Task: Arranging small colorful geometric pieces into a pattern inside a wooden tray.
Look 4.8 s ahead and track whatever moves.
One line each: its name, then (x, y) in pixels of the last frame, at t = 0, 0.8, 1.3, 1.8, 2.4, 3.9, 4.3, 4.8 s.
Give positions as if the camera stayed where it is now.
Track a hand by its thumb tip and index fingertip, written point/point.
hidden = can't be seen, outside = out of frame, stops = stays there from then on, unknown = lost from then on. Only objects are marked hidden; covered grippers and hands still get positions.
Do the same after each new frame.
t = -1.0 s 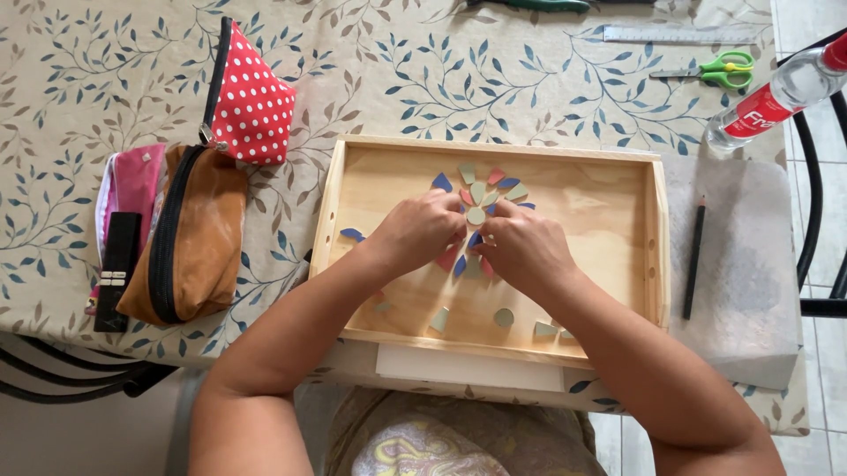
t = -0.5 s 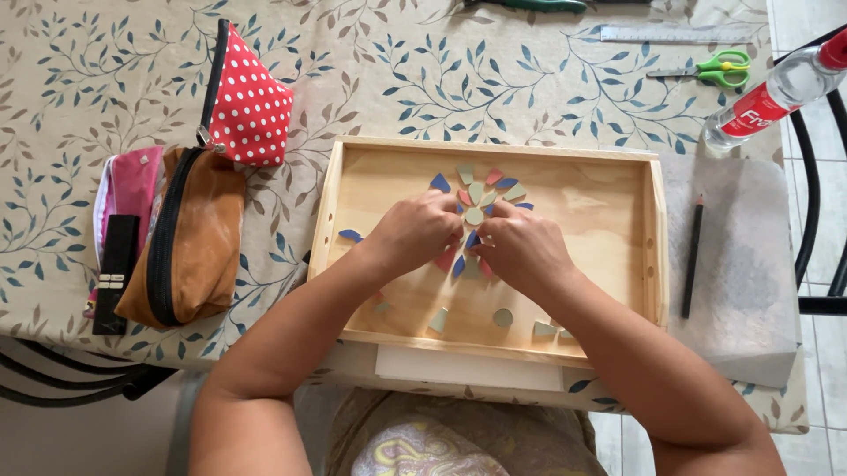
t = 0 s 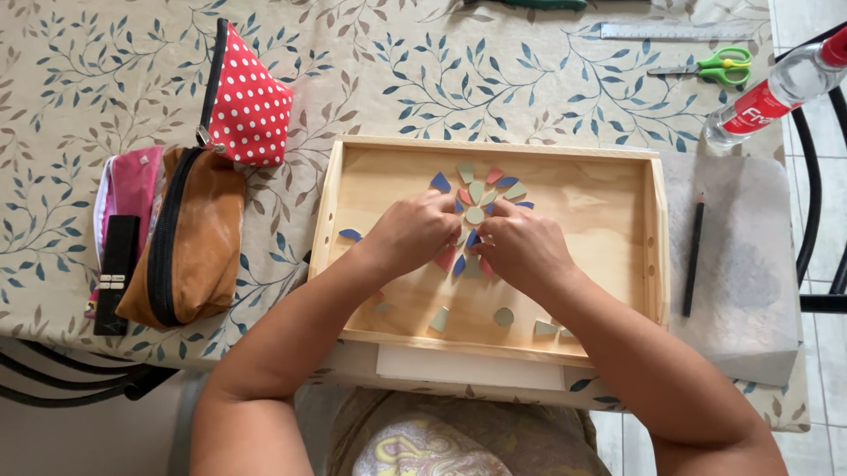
left hand: (452, 239)/(448, 239) (452, 226)/(442, 229) (453, 230)/(445, 229) (451, 242)/(448, 243) (453, 240)/(445, 244) (394, 166)/(384, 178) (239, 242)/(237, 232) (334, 268)/(330, 264)
right hand: (476, 249)/(479, 235) (470, 248)/(475, 231) (474, 233)/(474, 231) (484, 232)/(474, 232) (504, 213)/(497, 211) (493, 236)/(494, 221) (487, 235)/(498, 226) (492, 233)/(495, 219)

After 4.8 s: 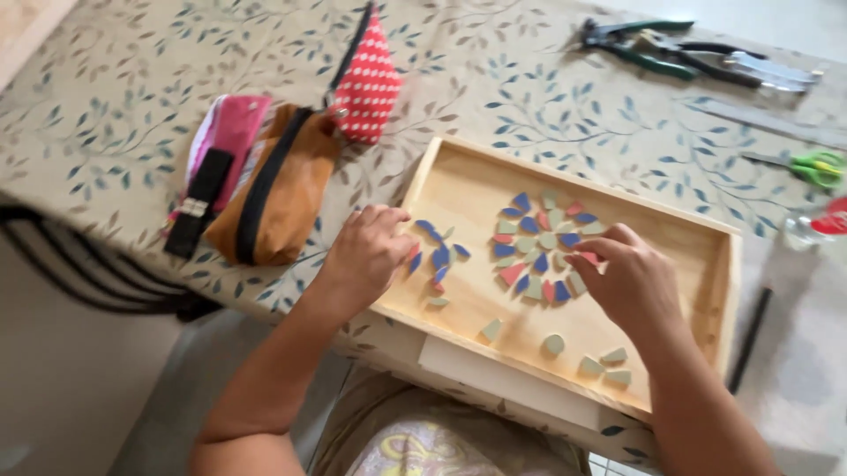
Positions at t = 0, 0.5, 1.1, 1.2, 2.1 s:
small red mosaic piece: (413, 251) (476, 255) (554, 260) (555, 260) (561, 254)
left hand: (410, 253)/(407, 248) (409, 249)/(409, 241) (552, 272)/(552, 253) (551, 271)/(550, 253) (559, 260)/(554, 244)
right hand: (570, 262)/(575, 249) (580, 255)/(583, 248) (634, 223)/(634, 206) (635, 223)/(636, 206) (641, 222)/(641, 202)

